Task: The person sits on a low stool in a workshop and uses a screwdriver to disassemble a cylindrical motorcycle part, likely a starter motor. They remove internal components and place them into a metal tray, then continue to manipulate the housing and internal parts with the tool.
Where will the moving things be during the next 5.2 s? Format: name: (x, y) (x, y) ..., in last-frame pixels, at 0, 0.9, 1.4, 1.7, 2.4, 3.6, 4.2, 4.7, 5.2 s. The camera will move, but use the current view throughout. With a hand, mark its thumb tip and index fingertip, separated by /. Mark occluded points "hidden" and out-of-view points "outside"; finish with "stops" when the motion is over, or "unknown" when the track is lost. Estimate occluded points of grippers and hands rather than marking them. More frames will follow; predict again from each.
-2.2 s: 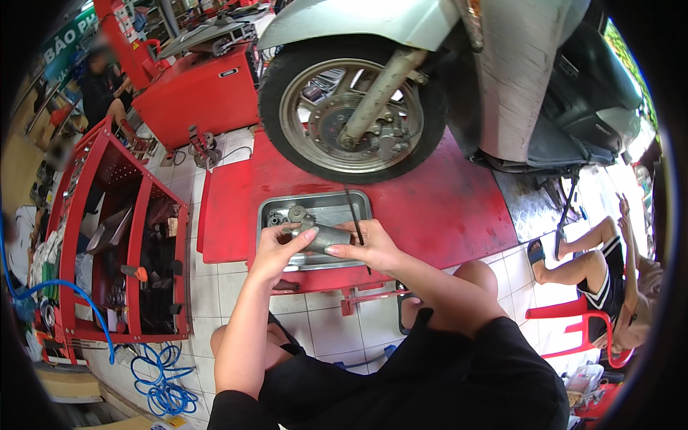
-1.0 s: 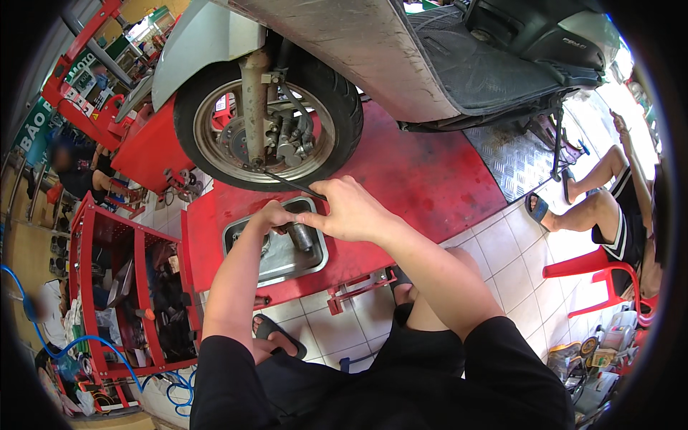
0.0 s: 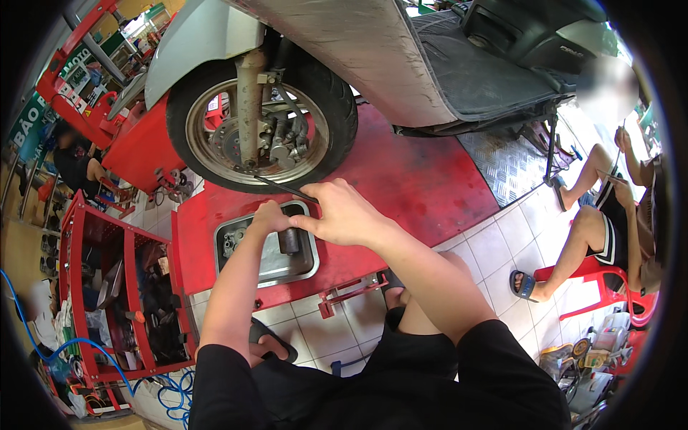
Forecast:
long black screwdriver shaft: (290, 191) (294, 205) (289, 213) (286, 218) (280, 227) (257, 235) (259, 220) (262, 215) (272, 209)
motor armature with copper windings: hidden hidden hidden hidden (238, 264) (250, 257) (253, 252) (251, 243) (270, 229)
left hand: (297, 226)/(279, 217) (285, 224)/(285, 223) (283, 218)/(283, 223) (283, 221)/(284, 223) (279, 305)/(270, 296) (243, 269)/(238, 265) (260, 264)/(249, 251) (267, 267)/(253, 234) (268, 236)/(243, 222)
right hand: (297, 221)/(307, 196) (291, 222)/(299, 194) (283, 224)/(292, 206) (281, 227)/(291, 208) (297, 246)/(296, 224) (266, 247)/(272, 231) (258, 233)/(282, 235) (258, 224)/(277, 229) (278, 216)/(292, 218)

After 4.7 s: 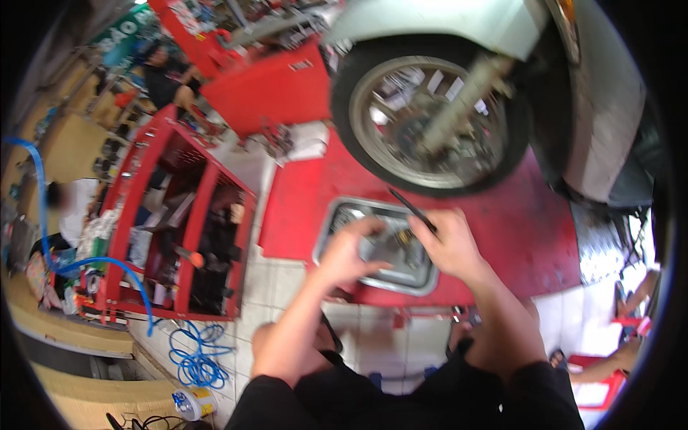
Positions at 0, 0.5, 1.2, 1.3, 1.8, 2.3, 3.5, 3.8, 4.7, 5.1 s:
long black screwdriver shaft: (417, 214) (426, 211) (425, 235) (414, 247) (395, 261) (394, 271) (396, 286) (396, 289) (372, 315) (365, 297)
cylindrical motor housing: (364, 223) (363, 221) (350, 258) (351, 267) (357, 274) (359, 274) (378, 270) (379, 272) (355, 275) (358, 269)
motor armature with copper windings: (393, 239) (418, 231) (393, 249) (381, 261) (370, 270) (371, 271) (379, 275) (382, 275) (365, 280) (368, 272)
left hand: (386, 266)/(383, 227) (381, 231)/(358, 207) (345, 242)/(361, 252) (345, 248)/(361, 258) (343, 257)/(362, 262) (338, 255)/(360, 259) (357, 250)/(377, 258) (357, 251)/(377, 259) (326, 253)/(355, 251) (330, 243)/(356, 243)
right hand: (412, 221)/(424, 233) (431, 221)/(441, 228) (417, 240)/(425, 253) (406, 254)/(413, 261) (389, 264)/(408, 270) (389, 268)/(410, 272) (389, 280)/(405, 280) (395, 279)/(407, 284) (373, 287)/(390, 294) (370, 287)/(390, 284)

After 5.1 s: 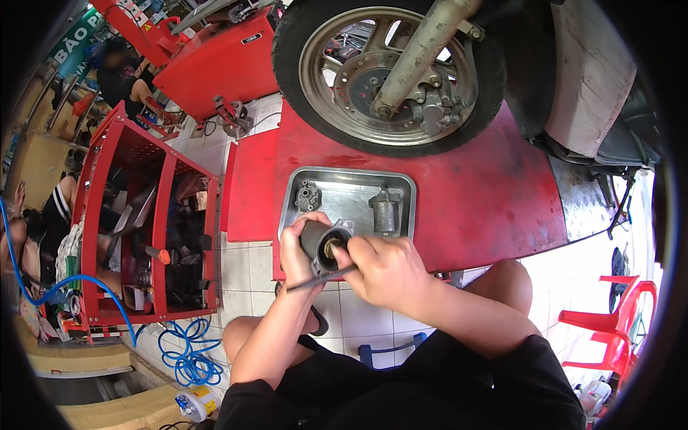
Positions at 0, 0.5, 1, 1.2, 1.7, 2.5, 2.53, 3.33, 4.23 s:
long black screwdriver shaft: (333, 275) (361, 216) (314, 175) (313, 175) (377, 187) (370, 253) (370, 252) (387, 242) (403, 251)
cylindrical motor housing: (324, 244) (206, 220) (208, 222) (213, 218) (280, 225) (316, 234) (316, 235) stops
motor armature with copper windings: (332, 248) (197, 214) (195, 212) (206, 208) (298, 218) hidden hidden hidden hidden
cast metal motor end cap: (307, 197) (307, 197) (309, 194) (312, 193) (330, 210) (318, 243) (318, 244) stops
left hand: (290, 219)/(319, 216) (207, 214)/(215, 207) (206, 217)/(211, 209) (204, 218)/(213, 207) (247, 216)/(270, 211) (285, 217)/(310, 221) (284, 218)/(310, 221) (278, 227)/(305, 224) (278, 228)/(305, 223)
right hand: (337, 264)/(359, 259) (367, 229)/(385, 226) (315, 197)/(328, 185) (314, 192)/(328, 184) (354, 190)/(344, 189) (341, 245)/(338, 219) (341, 245)/(339, 219) (339, 245)/(345, 222) (342, 250)/(352, 228)

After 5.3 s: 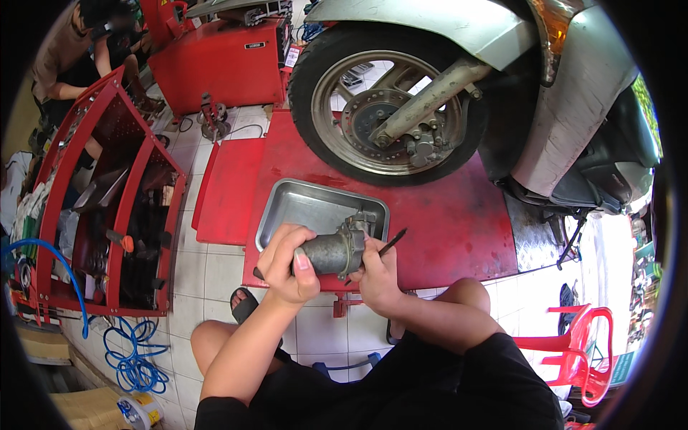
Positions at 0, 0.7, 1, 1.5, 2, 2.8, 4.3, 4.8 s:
long black screwdriver shaft: (382, 252) (382, 244) (378, 229) (347, 222) (346, 214) (371, 265) (364, 243) (334, 253)
cylindrical motor housing: (325, 255) (328, 253) (302, 239) (295, 232) (296, 232) (320, 237) (336, 233) (295, 247)
cast metal motor end cap: (354, 250) (353, 251) (323, 227) (313, 219) (328, 230) (346, 235) (323, 258) (312, 237)
left hand: (306, 253)/(308, 232) (311, 253)/(312, 230) (274, 223)/(300, 218) (270, 225)/(295, 218) (264, 218)/(287, 218) (291, 220)/(311, 224) (270, 201)/(294, 190) (289, 218)/(318, 225)
right hand: (362, 232)/(350, 250) (362, 228)/(354, 255) (355, 223)/(355, 252) (309, 267)/(341, 198) (316, 272)/(326, 204) (338, 257)/(340, 240) (316, 281)/(321, 230) (317, 273)/(317, 213)

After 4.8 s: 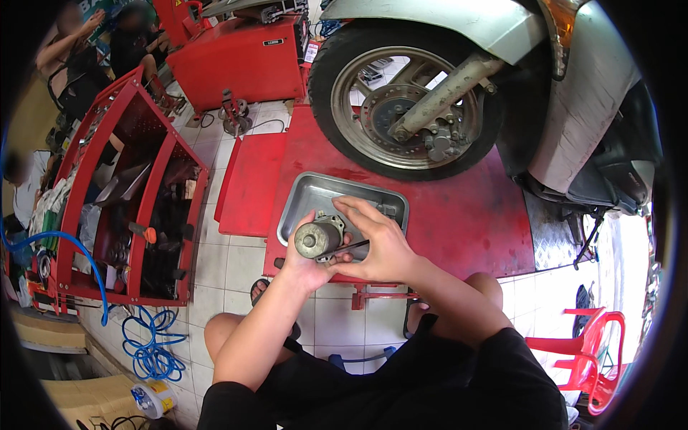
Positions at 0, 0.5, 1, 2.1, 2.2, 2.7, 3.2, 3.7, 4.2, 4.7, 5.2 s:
long black screwdriver shaft: (353, 245) (358, 215) (310, 224) (401, 208) (401, 208) (399, 274) (396, 293) (385, 286) (379, 265) stops
cylindrical motor housing: (315, 239) (244, 207) (236, 248) (330, 293) (333, 291) (345, 300) (341, 303) (347, 300) stops
cast metal motor end cap: (332, 229) (255, 220) (241, 210) (336, 259) (340, 256) (334, 271) (331, 277) (337, 269) (346, 265) stops
small metal screw: hidden (299, 233) hidden (363, 228) (365, 229) (360, 275) (352, 280) (352, 274) hidden hidden hidden
left hand: (310, 210)/(338, 217) (235, 194)/(259, 184) (211, 193)/(257, 195) (318, 256)/(355, 256) (325, 256)/(356, 256) (340, 310)/(353, 255) (349, 316)/(350, 258) (349, 294)/(356, 256) (348, 275)/(362, 257) stops
right hand: (336, 264)/(336, 206) (355, 232)/(360, 224) (316, 235)/(313, 226) (367, 233)/(364, 228) (368, 240)/(367, 233) (367, 280)/(368, 267) (359, 290)/(363, 277) (362, 277)/(364, 266) (368, 275)/(369, 259) (364, 276)/(370, 261) (363, 279)/(371, 259)

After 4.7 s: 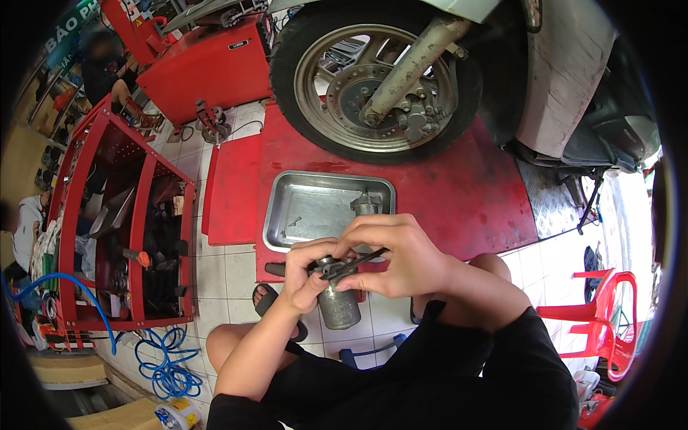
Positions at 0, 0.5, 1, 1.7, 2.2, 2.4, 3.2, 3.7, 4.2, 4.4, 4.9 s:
long black screwdriver shaft: (358, 261) (362, 261) (375, 193) (417, 193) (415, 204) (413, 192) (410, 185) (418, 208) (424, 214) (392, 166) (289, 222)
cylindrical motor housing: (338, 304) (338, 303) (334, 300) (335, 296) (340, 296) (342, 296) (342, 293) (343, 295) (359, 300) (371, 312) (379, 335)
cast metal motor end cap: (329, 268) (329, 265) (333, 262) (339, 262) (346, 263) (348, 262) (349, 258) (351, 263) (363, 266) (379, 275) (393, 301)
small metal screw: hidden hidden (348, 259) (351, 257) (355, 260) (355, 260) (357, 255) (366, 258) (377, 262) hidden hidden
left hand: (325, 282)/(349, 256) (322, 278)/(350, 254) (310, 266)/(351, 254) (322, 257)/(355, 257) (332, 258)/(357, 259) (335, 255)/(359, 258) (334, 249)/(359, 255) (342, 253)/(362, 256) (368, 255)/(379, 260) (378, 262)/(396, 275) (391, 288)/(410, 302)
right hand: (348, 276)/(352, 259) (346, 280)/(353, 257) (374, 194)/(360, 201) (415, 199)/(400, 196) (390, 220)/(393, 206) (388, 211)/(385, 188) (379, 216)/(373, 193) (386, 239)/(381, 234) (409, 224)/(411, 212) (383, 179)/(373, 170) (297, 230)/(297, 220)

